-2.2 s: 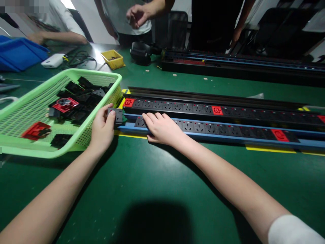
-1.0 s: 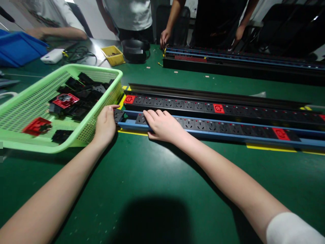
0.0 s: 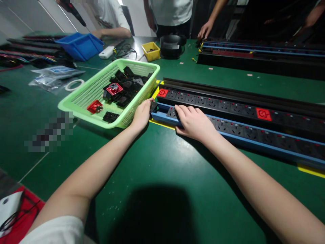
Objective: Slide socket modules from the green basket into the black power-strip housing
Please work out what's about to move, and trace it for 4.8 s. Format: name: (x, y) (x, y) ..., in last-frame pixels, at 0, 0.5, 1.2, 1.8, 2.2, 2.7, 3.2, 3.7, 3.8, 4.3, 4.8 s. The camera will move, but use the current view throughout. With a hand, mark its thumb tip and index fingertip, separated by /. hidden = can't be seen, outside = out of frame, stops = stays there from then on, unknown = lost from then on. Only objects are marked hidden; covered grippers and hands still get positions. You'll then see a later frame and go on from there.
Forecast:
black socket module: (154, 107) (153, 106) (153, 106) (157, 108) (161, 110) (161, 110) (161, 110) (158, 110) (158, 110) (164, 110) (168, 112)
left hand: (149, 100)/(155, 99) (151, 101)/(155, 99) (150, 103)/(154, 102) (156, 106)/(156, 101) (163, 109)/(160, 104) (164, 110)/(158, 108) (164, 111)/(162, 107) (161, 109)/(161, 108) (161, 109)/(161, 109) (162, 112)/(163, 107) (168, 116)/(164, 116)

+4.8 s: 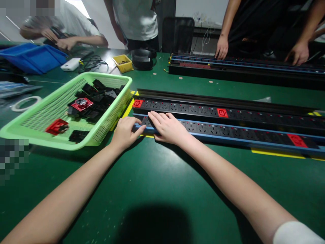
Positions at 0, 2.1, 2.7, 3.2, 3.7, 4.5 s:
black socket module: hidden hidden hidden (79, 102) (117, 120) (129, 113)
red socket module: (57, 127) hidden (92, 120) (89, 127) stops
right hand: (156, 133)/(149, 115) (154, 133)/(156, 127) stops

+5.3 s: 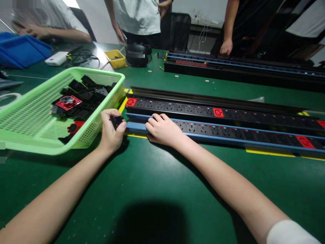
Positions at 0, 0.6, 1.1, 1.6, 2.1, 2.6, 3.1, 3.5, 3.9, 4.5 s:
black socket module: (117, 122) (121, 116) (116, 116) (118, 118) stops
left hand: (128, 121)/(117, 116) (131, 119)/(126, 110) (117, 114)/(117, 111) unknown
right hand: (149, 133)/(150, 128) (149, 133)/(150, 128) (149, 132)/(150, 128) (149, 133)/(150, 128) (149, 133)/(150, 128) (149, 133)/(150, 128) (149, 132)/(145, 117) stops

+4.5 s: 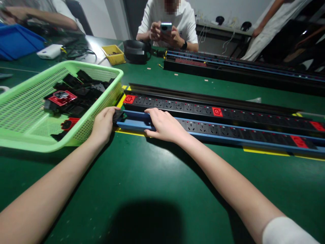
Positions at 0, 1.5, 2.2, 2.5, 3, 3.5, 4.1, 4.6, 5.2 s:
black socket module: (118, 115) (143, 120) (142, 120) hidden hidden hidden hidden hidden hidden
left hand: (113, 110)/(120, 110) (132, 120)/(137, 120) (124, 112)/(127, 113) (118, 109)/(122, 112) (119, 111)/(122, 111) (120, 109)/(123, 111) (82, 98)/(72, 98) (81, 127)/(74, 126) (88, 126)/(90, 123)
right hand: (146, 130)/(145, 113) (147, 131)/(143, 112) (146, 131)/(136, 113) (147, 130)/(137, 117) (145, 130)/(136, 120) (145, 130)/(145, 123) stops

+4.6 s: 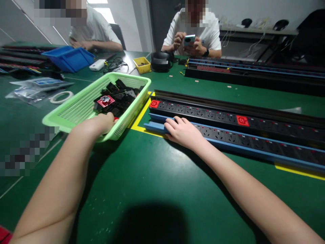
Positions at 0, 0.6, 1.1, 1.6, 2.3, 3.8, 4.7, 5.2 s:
black socket module: hidden hidden hidden (125, 101) (153, 112) (146, 119) stops
left hand: (116, 125)/(111, 124) (121, 125)/(122, 122) (120, 126)/(122, 119) (123, 112)/(118, 90) (148, 118)/(151, 110) (143, 114)/(143, 112) stops
right hand: (167, 133)/(167, 127) (167, 133)/(167, 128) (167, 133)/(167, 128) (166, 134)/(167, 128) (166, 133)/(167, 127) (166, 133)/(166, 127) (166, 133)/(166, 127) (168, 133)/(166, 116)

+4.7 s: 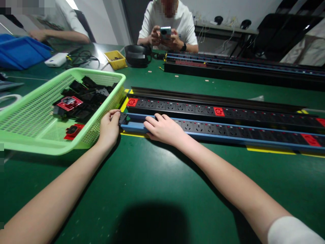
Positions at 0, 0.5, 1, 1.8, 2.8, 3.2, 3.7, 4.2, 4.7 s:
black socket module: (122, 119) (122, 118) (123, 118) (127, 119) (140, 121) (142, 121) (142, 121) (148, 122) (148, 122)
left hand: (119, 113)/(121, 112) (119, 113)/(122, 113) (119, 113)/(124, 111) (130, 118)/(129, 111) (139, 131)/(138, 116) (140, 132)/(138, 117) (140, 131)/(137, 123) (141, 132)/(142, 125) (88, 109)/(83, 100)
right hand: (148, 132)/(147, 126) (150, 132)/(145, 115) (149, 132)/(149, 119) (149, 132)/(149, 119) (149, 132)/(149, 118) (149, 132)/(149, 118) (149, 131)/(149, 118) (149, 132)/(148, 113) (149, 132)/(148, 114)

